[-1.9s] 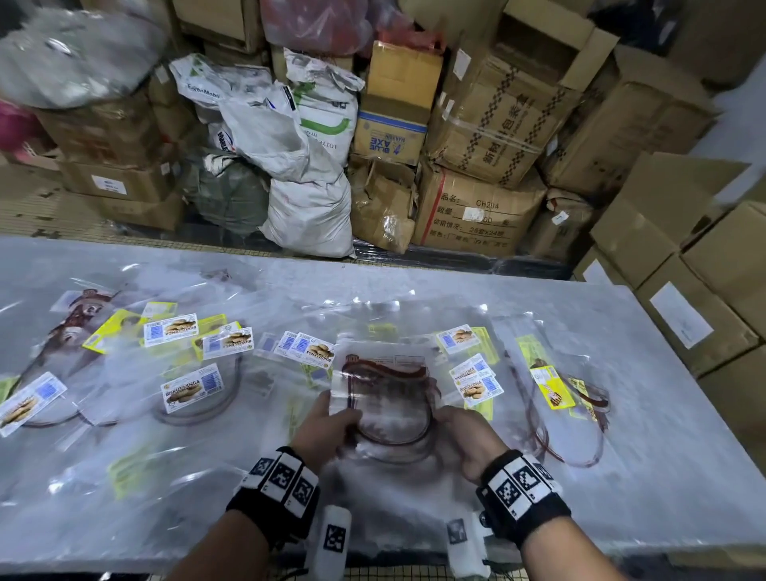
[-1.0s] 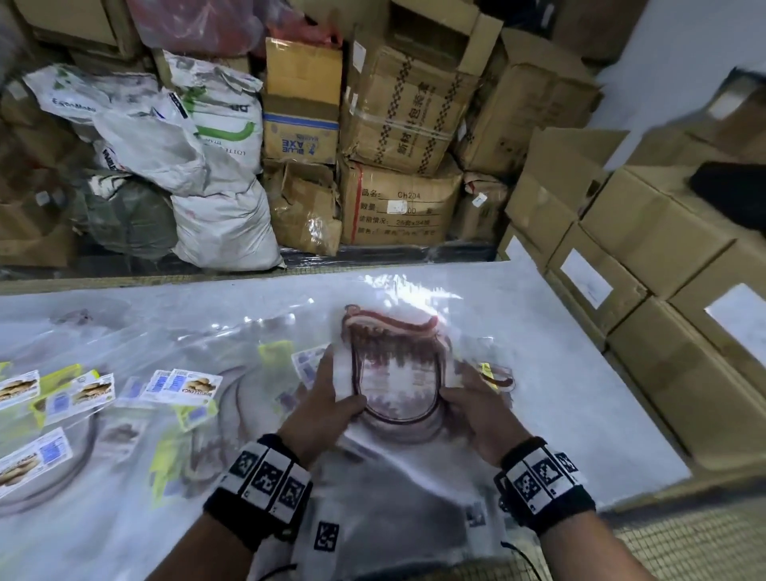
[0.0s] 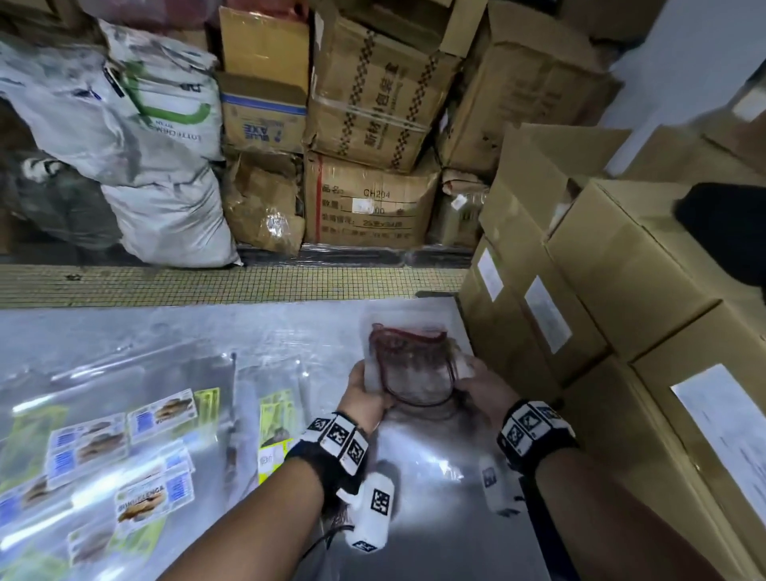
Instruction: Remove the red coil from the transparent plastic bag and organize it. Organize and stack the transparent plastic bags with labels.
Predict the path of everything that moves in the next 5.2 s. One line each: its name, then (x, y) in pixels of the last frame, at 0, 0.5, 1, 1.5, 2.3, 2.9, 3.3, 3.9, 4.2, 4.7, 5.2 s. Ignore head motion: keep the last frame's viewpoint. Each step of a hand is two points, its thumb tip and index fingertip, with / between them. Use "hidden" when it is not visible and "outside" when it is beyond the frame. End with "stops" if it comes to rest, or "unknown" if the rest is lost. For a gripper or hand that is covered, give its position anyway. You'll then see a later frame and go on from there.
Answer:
stack of clear bags with red coil pattern: (413, 374) (421, 365) (423, 359) (425, 366) stops
stack of clear bags with white-blue labels: (144, 491) (144, 491) (144, 491) (144, 491) (144, 491) (146, 490) (116, 509) (58, 571) (59, 557) (51, 565) (133, 498)
left hand: (390, 406)/(378, 366) (401, 397)/(393, 359) (398, 398)/(397, 358) (418, 428)/(396, 371) (330, 434)/(329, 394) (136, 522)/(92, 477) (65, 510)/(61, 501) (17, 540)/(8, 543) (14, 528)/(35, 492) (7, 550)/(3, 491) (5, 500)/(3, 484)
right hand: (455, 381)/(455, 357) (461, 381)/(456, 344) (474, 381)/(469, 343) (456, 385)/(471, 343) (397, 414)/(404, 386) (173, 496)/(225, 435) (156, 510)/(183, 473) (135, 525)/(131, 518) (122, 512)/(132, 501) (122, 501)/(117, 498) (175, 445)/(180, 422)

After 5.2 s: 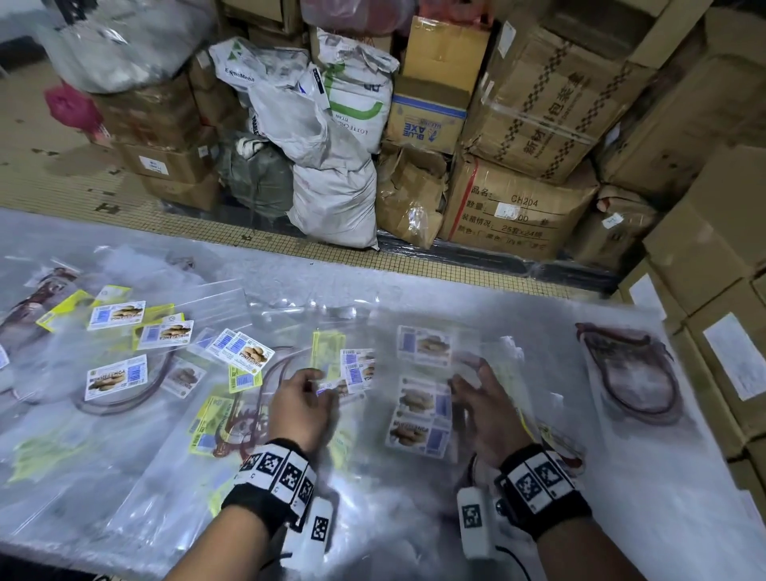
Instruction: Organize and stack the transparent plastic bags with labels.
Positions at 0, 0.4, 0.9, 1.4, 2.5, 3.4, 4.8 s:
stack of clear bags with white-blue labels: (421, 413) (425, 431) (428, 435) (424, 436) (394, 429) (424, 444) (426, 445)
clear bag with white-blue label: (358, 383) (358, 383) (366, 392) (339, 373) hidden hidden hidden
clear bag with white-blue label: hidden hidden hidden (364, 387) (364, 387) (364, 387) (355, 407)
left hand: (334, 389)/(327, 378) (348, 407)/(321, 370) (341, 382)/(346, 369) (310, 356)/(318, 329) (366, 375)/(348, 363) (334, 418)/(306, 380) (320, 402)/(325, 389)
right hand: (450, 383)/(448, 366) (454, 398)/(466, 394) (454, 408)/(456, 411) (450, 396)/(452, 392) (419, 407)/(420, 383) (447, 432)/(445, 406) (449, 433)/(445, 409)

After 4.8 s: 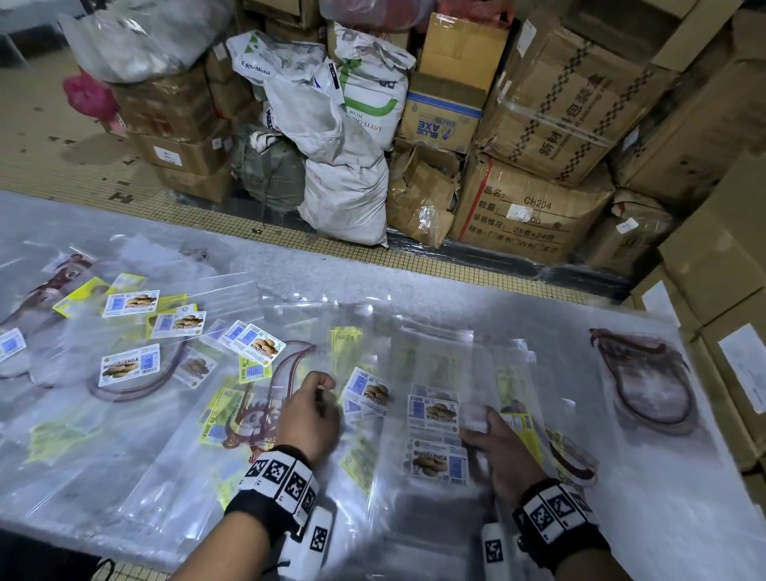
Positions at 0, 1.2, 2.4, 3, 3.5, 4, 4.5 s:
stack of clear bags with white-blue labels: (436, 446) (433, 436) (327, 408) (304, 400) (301, 411) stops
clear bag with white-blue label: (365, 405) (343, 390) (324, 373) hidden hidden hidden hidden
left hand: (331, 399)/(336, 385) (300, 370)/(317, 369) (271, 358)/(271, 341) (221, 358)/(219, 334) (225, 362)/(220, 332) (232, 371)/(223, 327) (218, 379)/(220, 332)
right hand: (459, 435)/(455, 411) (463, 426)/(459, 391) (347, 358)/(348, 361) (319, 392)/(330, 362) (318, 406)/(337, 374) (321, 407)/(340, 376) (324, 410)/(335, 385)

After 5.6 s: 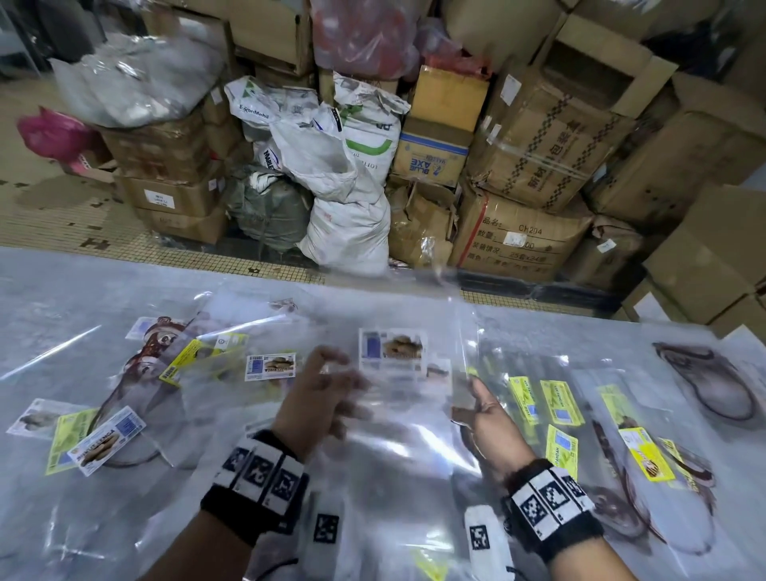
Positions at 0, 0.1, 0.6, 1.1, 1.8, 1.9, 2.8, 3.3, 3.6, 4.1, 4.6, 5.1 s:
stack of clear bags with white-blue labels: (413, 425) (392, 422) (366, 436) (366, 433) (381, 449) (382, 450) (379, 448) (374, 432) (364, 438) (365, 432) (393, 436) (392, 438)
small bunch of clear bags with white-blue labels: (390, 377) (385, 393) hidden hidden hidden hidden hidden hidden hidden hidden hidden hidden
clear bag with white-blue label: (270, 370) (270, 370) (270, 370) (270, 370) (275, 383) (273, 383) (282, 393) (351, 338) (348, 387) hidden hidden hidden
clear bag with white-blue label: (271, 436) (271, 436) (271, 436) (271, 436) (271, 436) (271, 436) (271, 436) (271, 436) (271, 436) (271, 436) (271, 436) (332, 369)
left hand: (351, 373)/(345, 368) (349, 380)/(339, 388) (329, 389)/(316, 384) (297, 387)/(292, 372) (248, 415)/(223, 390) (246, 422)/(225, 396) (253, 403)/(249, 391) (310, 353)/(315, 320) (319, 406)/(314, 415) (340, 398)/(323, 387) (293, 417)/(253, 389) (315, 381)/(320, 351)
right hand: (447, 414)/(445, 372) (439, 414)/(443, 375) (404, 376)/(394, 379) (387, 398)/(391, 366) (401, 425)/(396, 397) (401, 425)/(397, 396) (401, 426)/(397, 400) (402, 417)/(394, 392) (401, 407)/(406, 378) (383, 401)/(397, 370) (416, 420)/(417, 386) (414, 427)/(418, 388)

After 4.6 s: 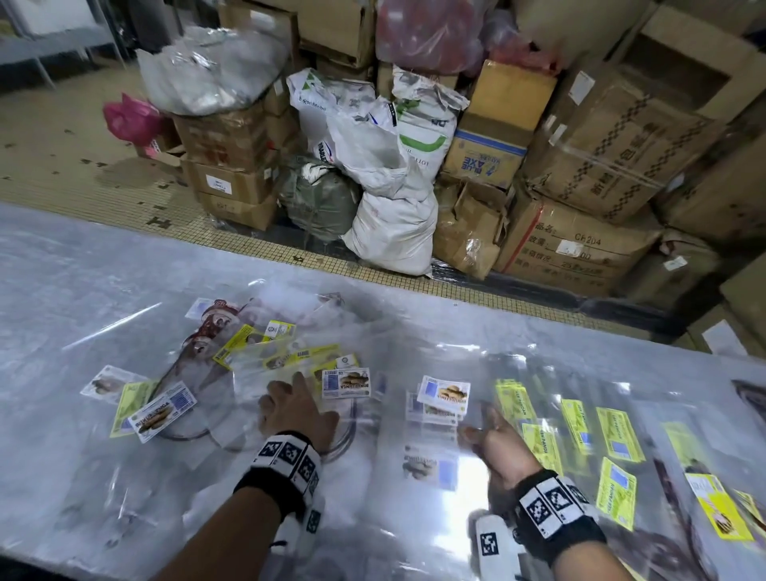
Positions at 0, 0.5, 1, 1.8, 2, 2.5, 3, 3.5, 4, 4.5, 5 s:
stack of clear bags with white-blue labels: (433, 446) (432, 447) (423, 431) (322, 410) (316, 436) (320, 431) (328, 421) (370, 395) (391, 426) (415, 411) (422, 412)
clear bag with white-blue label: (346, 386) (381, 372) (405, 395) hidden hidden hidden hidden hidden hidden hidden hidden
clear bag with white-blue label: (163, 411) (163, 411) (163, 411) (163, 411) (162, 412) (173, 400) (277, 355) (351, 421) (387, 451) (411, 420) hidden
left hand: (335, 413)/(298, 379) (362, 381)/(369, 351) (389, 402)/(372, 381) (195, 423)/(169, 416) (177, 451)/(135, 431) (172, 439)/(145, 421) (274, 413)/(256, 325) (322, 458)/(284, 384) (363, 418)/(329, 377) (393, 384)/(397, 340) (390, 399)/(374, 344)
right hand: (459, 433)/(462, 397) (456, 439)/(462, 400) (447, 425)/(449, 379) (334, 397)/(356, 353) (333, 427)/(345, 381) (336, 423)/(358, 378) (352, 412)/(352, 384) (399, 394)/(414, 360) (432, 405)/(419, 375) (443, 400)/(434, 386) (452, 418)/(469, 363)

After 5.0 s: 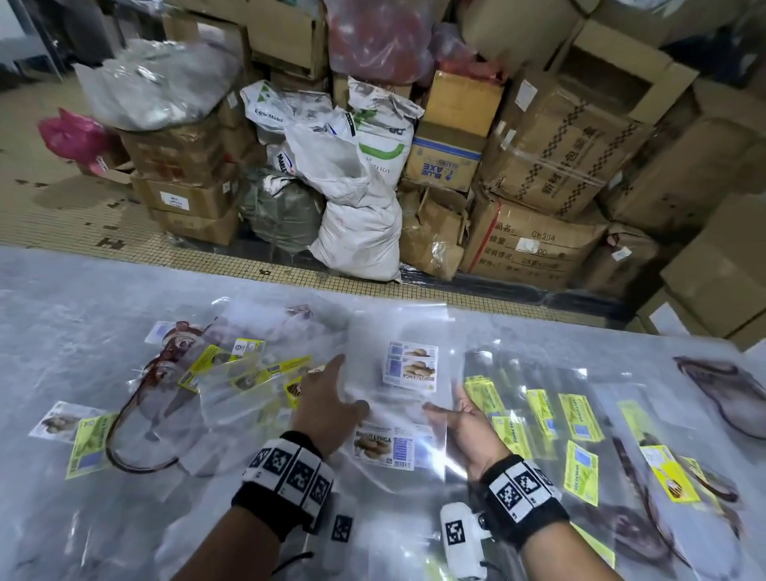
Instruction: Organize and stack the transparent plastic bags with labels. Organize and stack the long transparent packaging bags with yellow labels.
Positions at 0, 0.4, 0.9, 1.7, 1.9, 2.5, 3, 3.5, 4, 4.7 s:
stack of clear bags with white-blue labels: (395, 417) (400, 409) (458, 397) (681, 483) outside outside outside outside stops
left hand: (363, 407)/(344, 354) (373, 410)/(366, 372) (428, 432)/(429, 412) (671, 493)/(644, 474) (762, 543)/(727, 513) outside/(759, 518) outside/(749, 507) outside outside/(745, 508) (589, 492)/(540, 449)
right hand: (424, 420)/(437, 364) (438, 375)/(437, 367) (475, 410)/(496, 361) (758, 524)/outside outside outside outside outside outside (589, 468)/(601, 442)

